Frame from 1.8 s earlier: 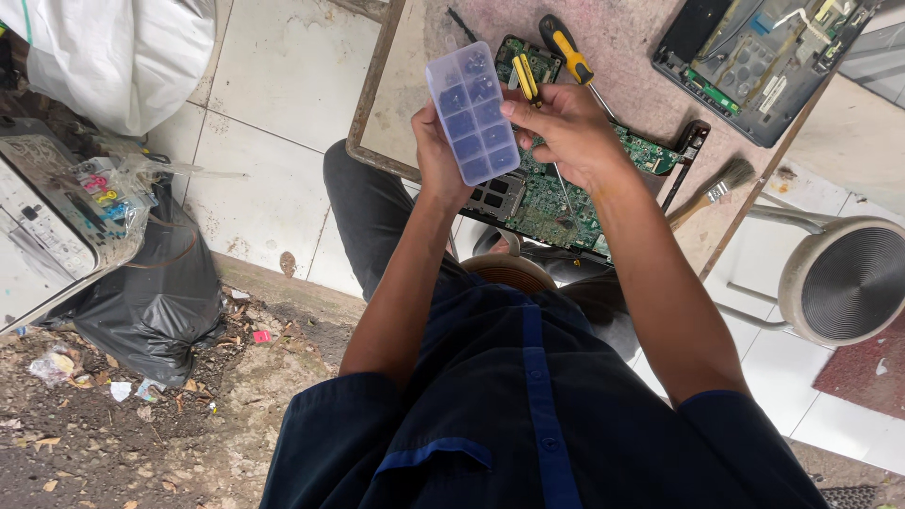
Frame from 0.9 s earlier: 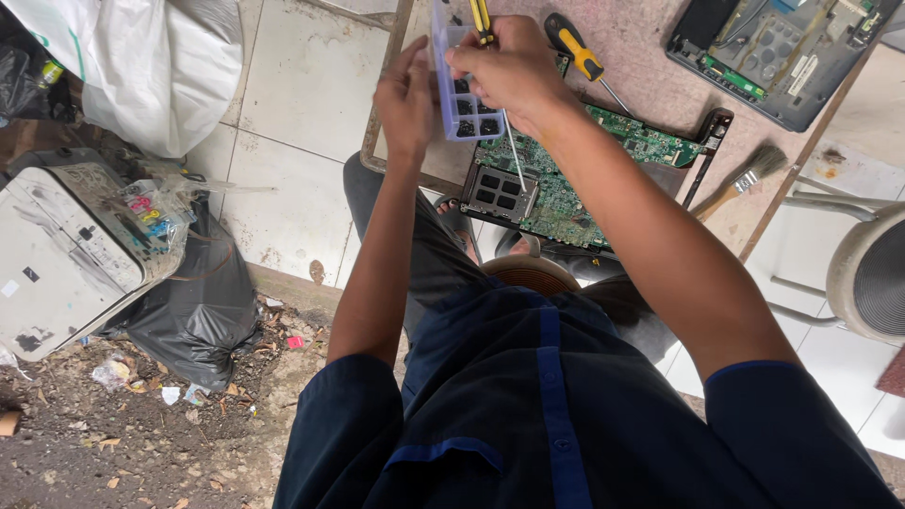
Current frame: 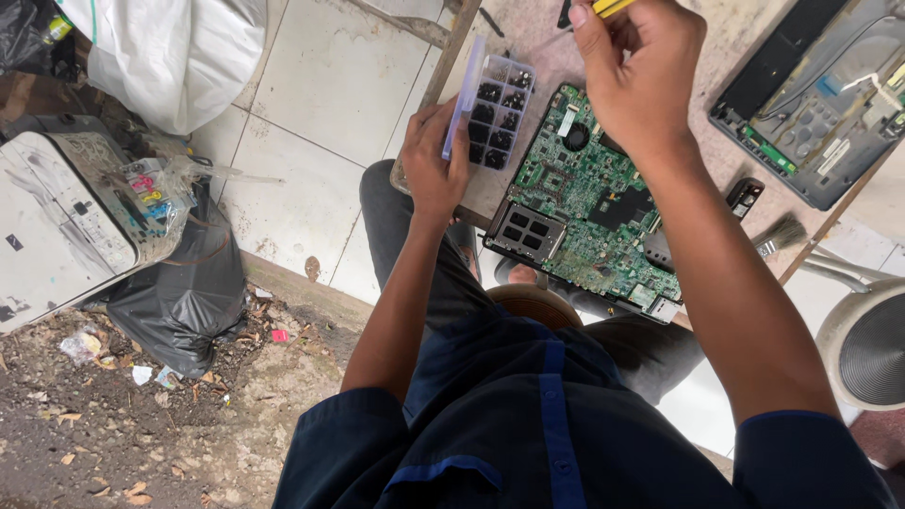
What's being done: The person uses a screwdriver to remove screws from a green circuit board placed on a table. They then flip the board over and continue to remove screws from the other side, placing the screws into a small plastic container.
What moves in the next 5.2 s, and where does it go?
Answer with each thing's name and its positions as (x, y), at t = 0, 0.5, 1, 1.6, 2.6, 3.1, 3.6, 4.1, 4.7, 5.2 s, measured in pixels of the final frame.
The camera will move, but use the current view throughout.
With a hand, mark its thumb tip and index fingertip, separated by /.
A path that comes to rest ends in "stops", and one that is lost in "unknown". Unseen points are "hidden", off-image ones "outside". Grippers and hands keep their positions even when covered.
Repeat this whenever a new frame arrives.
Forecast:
long screwdriver with yellow black-striped handle: (594, 10) (562, 35) (593, 32) (597, 26) (620, 17) (646, 22) (698, 40) (832, 243) (827, 283) (811, 273)
left hand: (460, 121)/(461, 97) (457, 123)/(458, 103) (475, 134)/(451, 100) (462, 82)/(481, 69) (491, 57)/(497, 55) (476, 47)/(489, 57) (509, 53)/(502, 55) (640, 167)/(622, 166) (659, 199)/(642, 196) (650, 199)/(636, 198)
right hand: (575, 7)/(586, 44) (562, 29)/(559, 36) (597, 19)/(590, 21) (611, 12)/(600, 15) (635, 4)/(624, 4) (663, 3)/(651, 5) (728, 24)/(705, 36) (894, 246)/(884, 247) (889, 295)/(886, 298) (825, 287)/(858, 281)

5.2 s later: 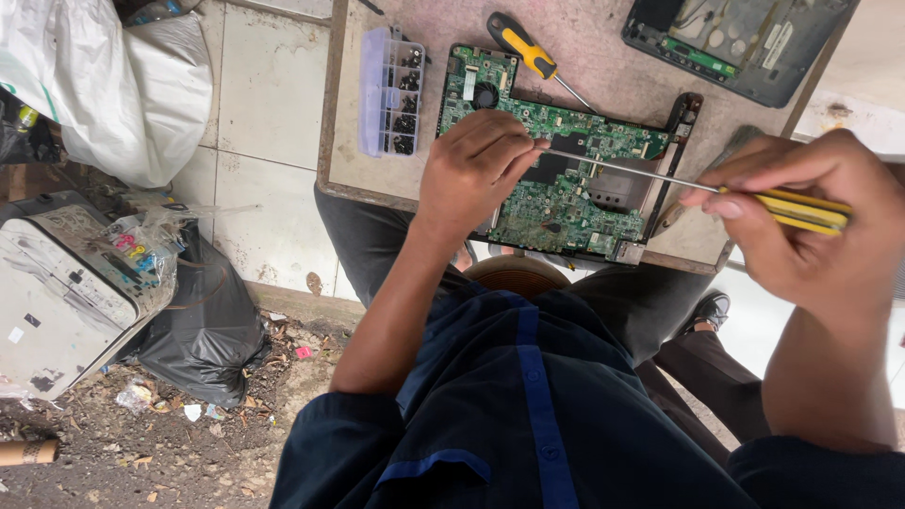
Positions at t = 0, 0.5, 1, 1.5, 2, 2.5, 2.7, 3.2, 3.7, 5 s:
long screwdriver with yellow black-striped handle: (703, 187) (672, 140) (675, 138) (697, 157) (706, 181) (711, 173) (716, 156) (690, 149) (738, 136) (714, 140)
left hand: (547, 145)/(530, 148) (534, 151)/(514, 153) (530, 160)/(517, 158) (555, 170)/(551, 164) (573, 176)/(585, 151) (584, 175)/(589, 134) (572, 174)/(581, 128) (565, 177)/(573, 123) (575, 176)/(581, 126) (556, 164)/(569, 155)
right hand: (720, 198)/(751, 184) (698, 122)/(724, 121) (699, 144)/(735, 130) (719, 154)/(752, 147) (709, 185)/(745, 176) (720, 175)/(751, 170) (729, 155)/(762, 153) (698, 154)/(726, 146) (754, 135)/(789, 132) (719, 141)/(751, 131)

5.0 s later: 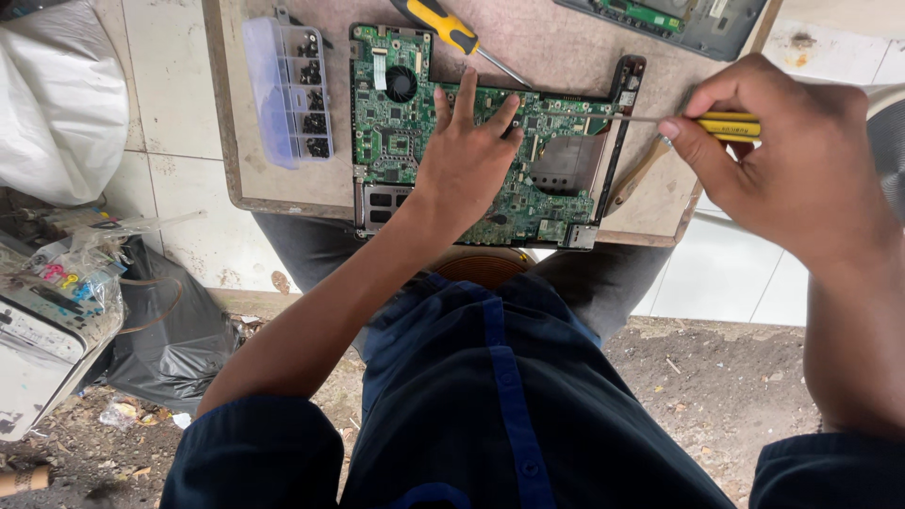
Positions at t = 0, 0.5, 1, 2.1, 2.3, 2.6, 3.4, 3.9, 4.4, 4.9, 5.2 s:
long screwdriver with yellow black-striped handle: (658, 120) (630, 124) (615, 125) (577, 109) (577, 129) (586, 135) hidden hidden hidden (587, 114) (582, 93)
left hand: (499, 148)/(512, 137) (496, 150)/(513, 141) (497, 151)/(516, 141) (542, 115)/(536, 136) (557, 122)/(519, 141) (558, 127)/(518, 150) (557, 118)/(516, 144) (556, 109)/(543, 125) (566, 107)/(563, 123) (567, 98)/(593, 75) (568, 98)/(587, 74)
right hand: (664, 122)/(697, 107) (630, 133)/(656, 114) (607, 138)/(636, 116) (536, 109)/(589, 92) (577, 132)/(595, 132) (577, 134)/(605, 147) (573, 102)/(579, 122) (537, 90)/(575, 70) (552, 105)/(598, 84) (592, 118)/(600, 90) (566, 109)/(592, 78)

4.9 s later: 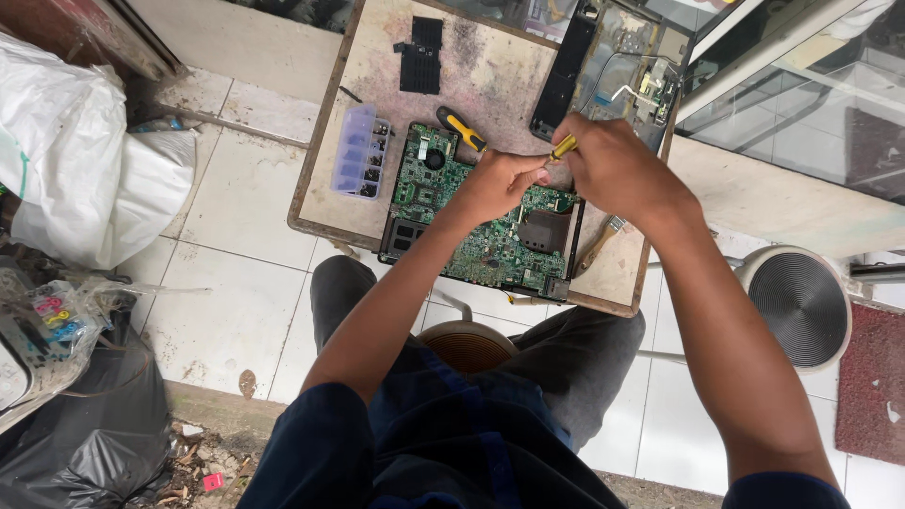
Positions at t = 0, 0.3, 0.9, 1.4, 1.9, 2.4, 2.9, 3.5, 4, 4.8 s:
long screwdriver with yellow black-striped handle: (557, 153) (554, 137) (557, 142) (555, 147) (554, 152) (552, 156) (446, 115) (396, 115) (406, 102) (414, 115)
left hand: (544, 167)/(559, 154) (545, 163)/(556, 151) (542, 169)/(552, 161) (549, 175)/(561, 173) (545, 178)/(543, 190) (417, 165)/(399, 145) (324, 165)/(328, 154) (326, 171)/(328, 157) (342, 173)/(328, 156) (337, 174)/(326, 157)
right hand: (561, 152)/(564, 140) (545, 144)/(559, 131) (550, 147)/(566, 145) (560, 158)/(549, 149) (561, 177)/(565, 183) (549, 154)/(546, 159) (445, 112)/(442, 104) (397, 117)/(393, 112) (414, 105)/(409, 99) (423, 114)/(418, 110)

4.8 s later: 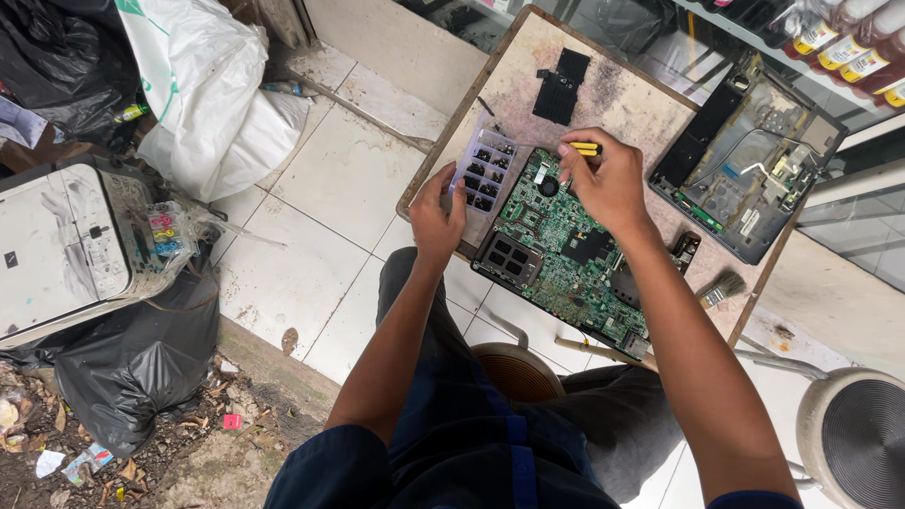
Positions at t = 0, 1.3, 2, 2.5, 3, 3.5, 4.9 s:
long screwdriver with yellow black-striped handle: (556, 147) (559, 148) (547, 154) (559, 146) (636, 154) (720, 208) (756, 254)
left hand: (459, 181)/(453, 163) (463, 182)/(455, 165) (461, 182)/(454, 165) (464, 184)/(455, 166) (493, 199)/(469, 171) (594, 195)/(590, 177) (614, 228)/(622, 218)
right hand: (564, 149)/(560, 144) (568, 148)/(564, 144) (557, 155)/(553, 150) (566, 150)/(561, 144) (647, 158)/(642, 148) (742, 207)/(737, 207) (788, 253)/(779, 254)

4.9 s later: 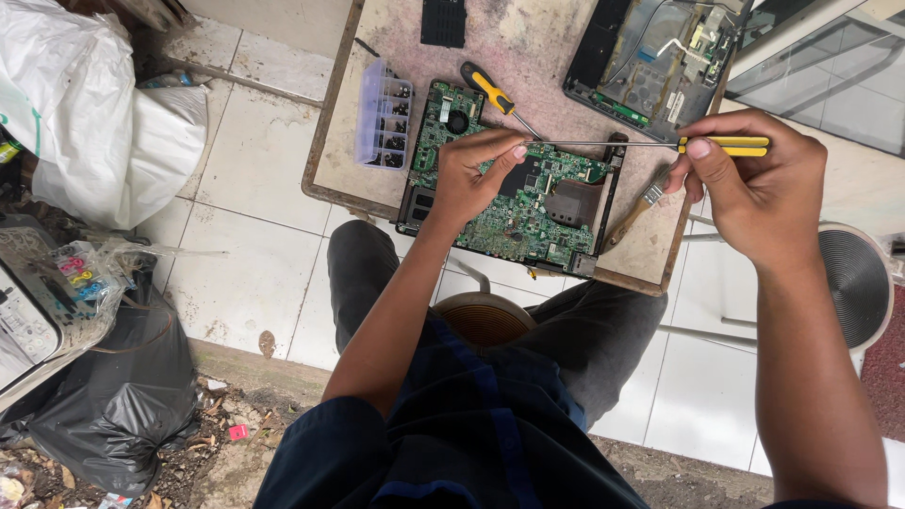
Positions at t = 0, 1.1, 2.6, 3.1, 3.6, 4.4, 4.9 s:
long screwdriver with yellow black-striped handle: (662, 144) (678, 174) (706, 206) (707, 209) (700, 202) (655, 192) (620, 203)
left hand: (523, 151)/(528, 138) (525, 166)/(535, 153) (533, 173)/(535, 161) (533, 176)/(540, 164) (534, 180)/(539, 168) (546, 211)/(552, 188) (507, 214)/(522, 178)
right hand: (691, 135)/(684, 138) (696, 175)/(702, 159) (758, 203)/(741, 211) (756, 207)/(743, 212) (729, 193)/(738, 193) (667, 178)/(683, 186) (625, 197)/(641, 197)

